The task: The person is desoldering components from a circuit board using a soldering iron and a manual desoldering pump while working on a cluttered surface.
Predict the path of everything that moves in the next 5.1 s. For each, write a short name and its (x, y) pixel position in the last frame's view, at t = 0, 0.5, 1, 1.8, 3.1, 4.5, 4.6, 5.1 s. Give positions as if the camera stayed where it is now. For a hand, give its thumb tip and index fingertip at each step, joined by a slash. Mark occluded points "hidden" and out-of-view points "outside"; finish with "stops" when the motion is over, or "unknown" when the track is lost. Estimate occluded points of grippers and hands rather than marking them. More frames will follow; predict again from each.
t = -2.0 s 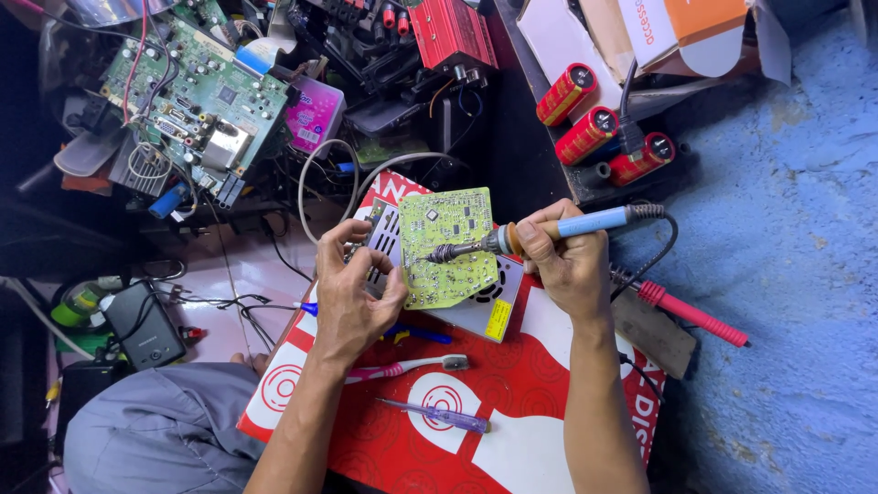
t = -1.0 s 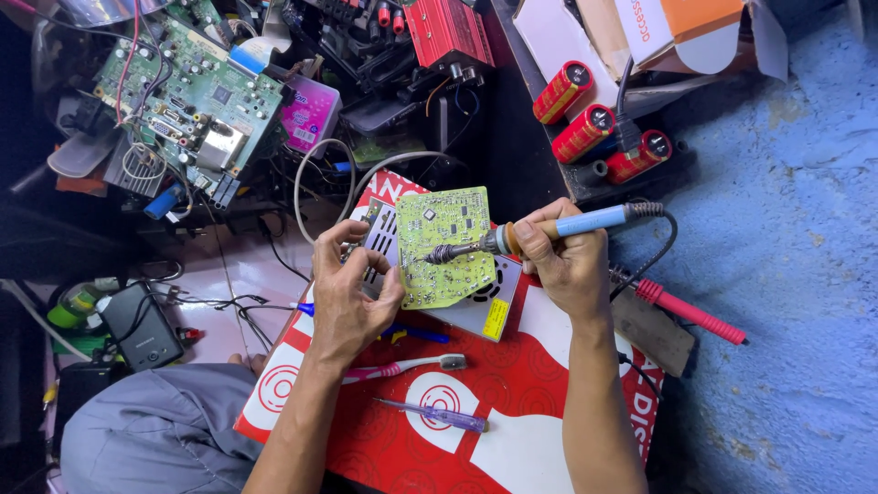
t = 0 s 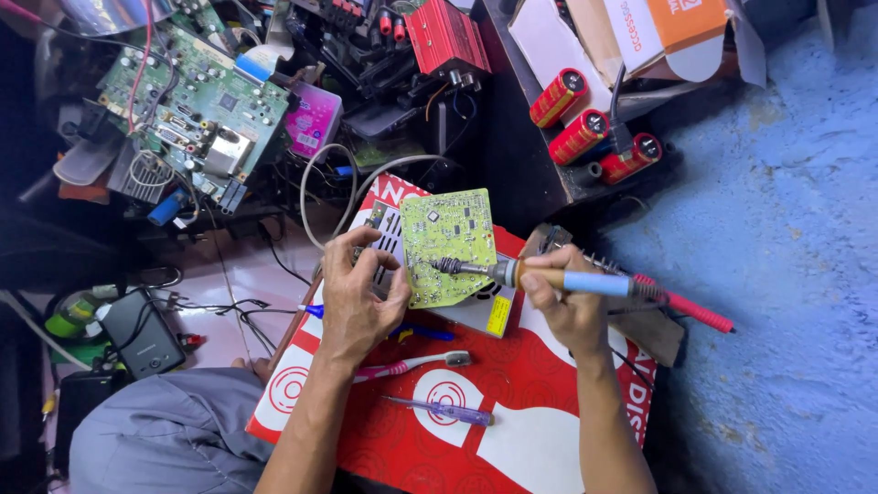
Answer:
blue-handled soldering iron: (536, 276) (503, 345) (507, 338) (492, 357) (554, 290) (546, 269) stops
right hand: (527, 272)/(531, 264) (490, 350)/(497, 341) (498, 337)/(503, 332) (481, 361)/(488, 348) (551, 304)/(560, 284) (551, 255)/(541, 267) stops

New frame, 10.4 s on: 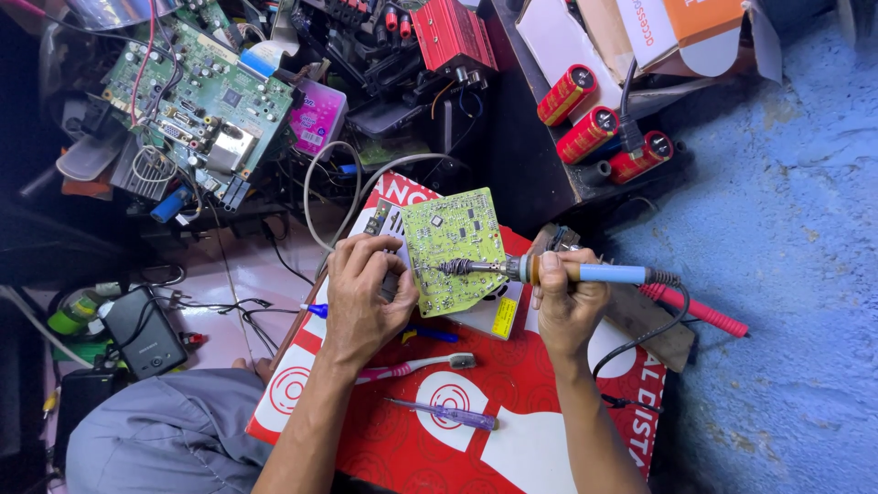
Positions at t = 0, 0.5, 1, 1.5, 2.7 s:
blue-handled soldering iron: (550, 270) (547, 277) (546, 278) (546, 276) (513, 342)
right hand: (551, 253)/(543, 265) (546, 261)/(538, 269) (545, 261)/(537, 272) (546, 260)/(536, 272) (499, 343)/(514, 337)

